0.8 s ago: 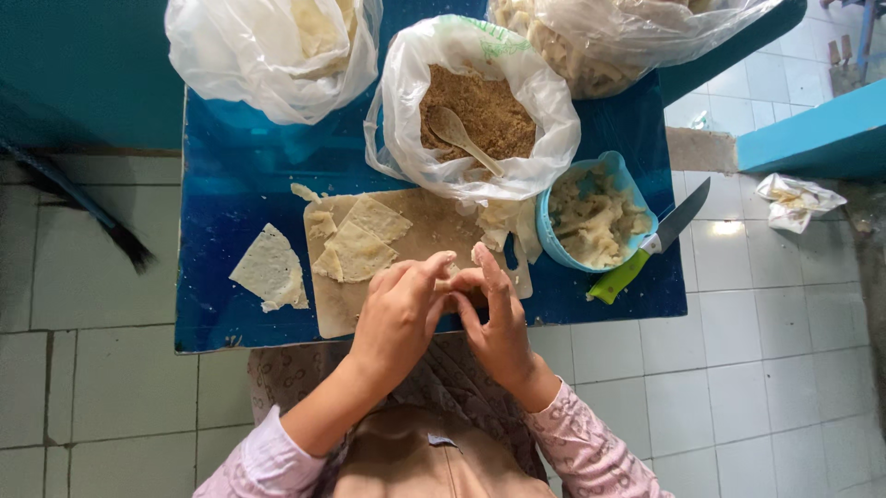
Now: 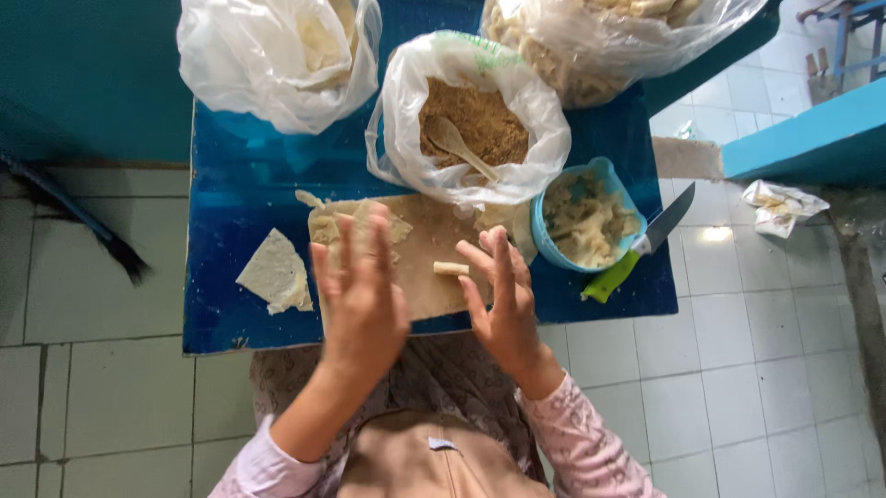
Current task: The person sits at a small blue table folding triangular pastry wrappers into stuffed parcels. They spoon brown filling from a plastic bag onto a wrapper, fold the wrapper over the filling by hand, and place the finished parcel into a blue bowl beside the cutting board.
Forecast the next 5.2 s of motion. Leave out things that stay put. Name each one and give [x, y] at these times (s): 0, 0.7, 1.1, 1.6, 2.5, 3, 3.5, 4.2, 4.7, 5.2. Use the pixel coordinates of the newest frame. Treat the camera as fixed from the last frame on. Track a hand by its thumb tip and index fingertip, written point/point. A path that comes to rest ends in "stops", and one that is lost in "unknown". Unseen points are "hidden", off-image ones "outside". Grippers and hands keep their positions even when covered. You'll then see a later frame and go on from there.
triangular pastry wrapper: [275, 271] [275, 271] [279, 262] [376, 281] [432, 276] [432, 276] [432, 276] hidden hidden hidden
thin pale pastry wrapper: hidden hidden hidden hidden hidden [485, 301] [444, 312] [441, 281] stops
left hand: [386, 285]/[371, 224] [250, 270]/[236, 242] [270, 262]/[262, 253] [368, 294]/[359, 233] [399, 286]/[376, 248] [478, 323]/[467, 263] [421, 310]/[423, 303] [406, 290]/[407, 281] [402, 285]/[388, 275] [419, 283]/[402, 273]
right hand: [463, 280]/[494, 229] [685, 0]/outside [361, 223]/[354, 165] [405, 270]/[417, 198] [515, 252]/[551, 214] [505, 288]/[539, 217] [463, 295]/[504, 231] [596, 280]/[597, 248] [532, 281]/[539, 264] [475, 248]/[458, 215]

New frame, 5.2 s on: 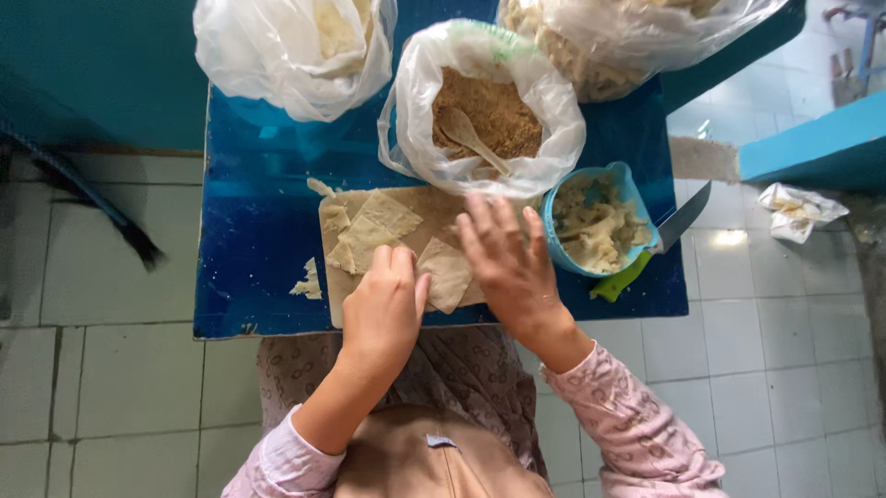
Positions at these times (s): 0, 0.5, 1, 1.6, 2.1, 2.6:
small beige plastic spoon: [471, 140] [468, 136] [473, 127] [479, 263] [465, 288] [504, 192]
left hand: [428, 277]/[410, 267] [428, 272]/[420, 254] [426, 271]/[415, 250] [425, 270]/[406, 276] [422, 271]/[410, 272] [441, 270]/[434, 267]
right hand: [485, 243]/[469, 210] [496, 159]/[506, 159] [506, 120]/[501, 121] [530, 264]/[521, 258] [491, 328]/[486, 310] [513, 227]/[518, 221]

